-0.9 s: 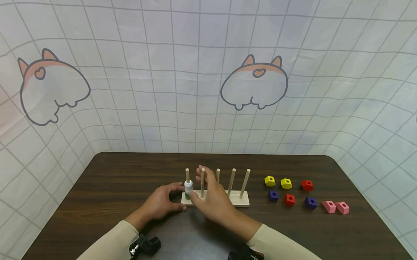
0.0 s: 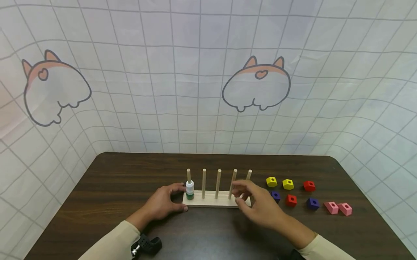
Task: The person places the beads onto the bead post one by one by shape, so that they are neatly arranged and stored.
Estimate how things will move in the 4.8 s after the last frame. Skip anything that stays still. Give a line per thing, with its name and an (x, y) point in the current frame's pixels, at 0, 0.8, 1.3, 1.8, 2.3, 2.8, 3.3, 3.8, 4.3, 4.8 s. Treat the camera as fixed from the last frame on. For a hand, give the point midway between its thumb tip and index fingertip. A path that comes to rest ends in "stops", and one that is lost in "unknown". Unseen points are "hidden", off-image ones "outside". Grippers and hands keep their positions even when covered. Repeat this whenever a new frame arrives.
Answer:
purple square bead: (276, 196) (276, 196) (276, 198) (275, 197) (271, 191) (268, 179) (266, 170) (259, 166) (247, 167) (229, 165)
right hand: (232, 189) (270, 193) (273, 197) (273, 197) (268, 189) (267, 179) (265, 169) (258, 165) (247, 167) (232, 164)

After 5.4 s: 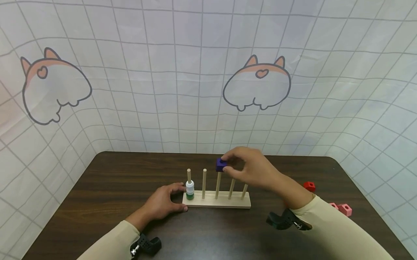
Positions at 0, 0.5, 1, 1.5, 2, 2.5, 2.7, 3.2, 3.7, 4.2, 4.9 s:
purple square bead: (222, 165) (211, 166) (206, 168) (205, 171) (205, 174) (204, 181) (204, 184) (204, 191) (203, 195) stops
right hand: (223, 165) (213, 166) (207, 167) (205, 170) (206, 172) (209, 171) (209, 174) (208, 180) (207, 184) (211, 185) (237, 196)

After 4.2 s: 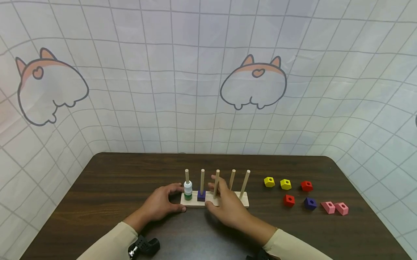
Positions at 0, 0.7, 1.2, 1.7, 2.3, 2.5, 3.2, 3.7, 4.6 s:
red square bead: (289, 200) (289, 200) (289, 200) (289, 200) (288, 200) (287, 200) (274, 186) (269, 178) (259, 167)
right hand: (208, 186) (235, 197) (267, 191) (283, 194) (284, 200) (282, 200) (272, 185) (267, 177) (258, 166)

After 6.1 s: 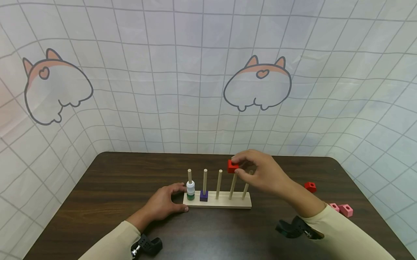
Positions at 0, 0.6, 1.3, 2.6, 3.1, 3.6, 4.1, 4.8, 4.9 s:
red square bead: (233, 166) (221, 167) (210, 167) (206, 178) (205, 190) stops
right hand: (233, 167) (221, 167) (211, 167) (207, 172) (209, 178) (208, 181) (216, 189) (246, 196) (252, 196)

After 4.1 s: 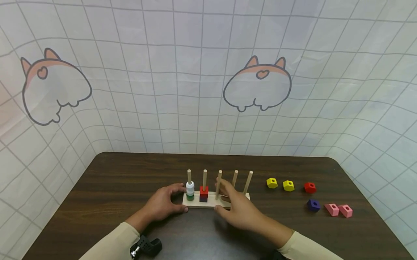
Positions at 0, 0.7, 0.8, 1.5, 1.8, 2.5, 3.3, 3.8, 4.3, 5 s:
purple square bead: (313, 205) (313, 205) (313, 205) (313, 205) (313, 205) (307, 204) (285, 196) (274, 186) (268, 175) (260, 167)
right hand: (216, 190) (246, 197) (251, 197) (291, 192) (302, 195) (300, 201) (280, 194) (271, 184) (267, 174) (258, 166)

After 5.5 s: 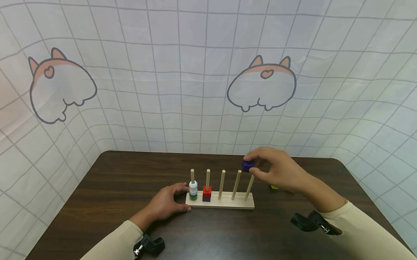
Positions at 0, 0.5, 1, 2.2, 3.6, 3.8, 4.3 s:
purple square bead: (248, 165) (234, 167) (223, 168) (209, 170) (207, 187) stops
right hand: (246, 165) (232, 166) (222, 166) (209, 169) (213, 174) (213, 174) (216, 180)

